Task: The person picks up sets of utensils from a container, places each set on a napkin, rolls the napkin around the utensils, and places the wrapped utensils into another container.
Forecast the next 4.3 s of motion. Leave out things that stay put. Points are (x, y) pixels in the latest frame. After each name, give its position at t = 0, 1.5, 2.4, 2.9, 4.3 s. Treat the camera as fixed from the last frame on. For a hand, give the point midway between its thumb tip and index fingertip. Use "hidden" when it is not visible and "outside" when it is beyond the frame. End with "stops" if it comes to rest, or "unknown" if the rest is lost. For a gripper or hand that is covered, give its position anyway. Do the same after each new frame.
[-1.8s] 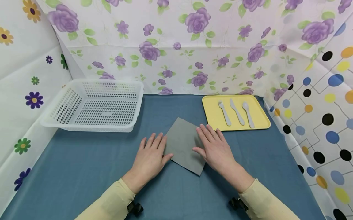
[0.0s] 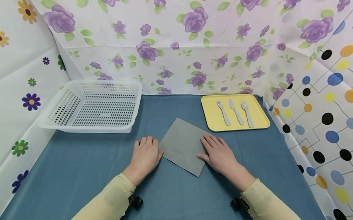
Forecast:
left hand: (157, 149) (151, 143) (154, 139) (164, 146) (166, 151)

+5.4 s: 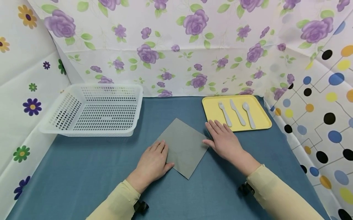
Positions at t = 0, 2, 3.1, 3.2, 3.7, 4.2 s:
right hand: (202, 132) (214, 116) (222, 118) stops

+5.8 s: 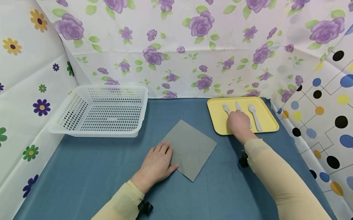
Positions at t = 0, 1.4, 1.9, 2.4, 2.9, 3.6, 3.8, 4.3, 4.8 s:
white plastic fork: (228, 112) (220, 114) (215, 115) (207, 117) (199, 121) (194, 127) (192, 129) (188, 132) (187, 134)
right hand: (229, 120) (220, 119) (214, 120) (207, 122) (199, 126) (195, 132) (193, 135) (189, 138) (188, 137)

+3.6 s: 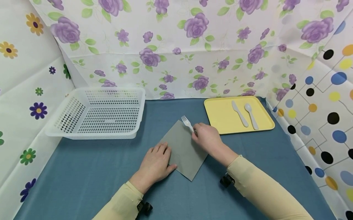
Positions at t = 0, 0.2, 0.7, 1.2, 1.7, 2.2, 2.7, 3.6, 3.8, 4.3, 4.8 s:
white plastic fork: (191, 127) (189, 129) (186, 132) (185, 133) (186, 136) (185, 137) (183, 137) (179, 137) stops
right hand: (192, 132) (191, 134) (187, 137) (186, 137) (187, 138) (184, 140) (180, 141) (177, 140) stops

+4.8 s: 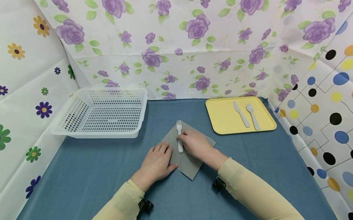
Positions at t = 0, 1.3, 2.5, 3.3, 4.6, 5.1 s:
right hand: (178, 140) (177, 140) (185, 136) (193, 133) (208, 124) (213, 121)

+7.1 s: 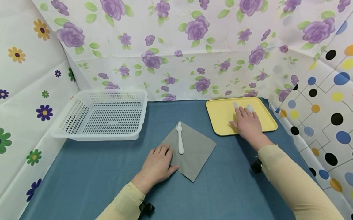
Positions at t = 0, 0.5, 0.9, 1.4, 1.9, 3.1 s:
white plastic knife: (236, 106) (236, 106) (236, 106) (236, 106) (239, 112) (234, 114)
right hand: (229, 115) (233, 117) (234, 119) (234, 120) (236, 121) (238, 120)

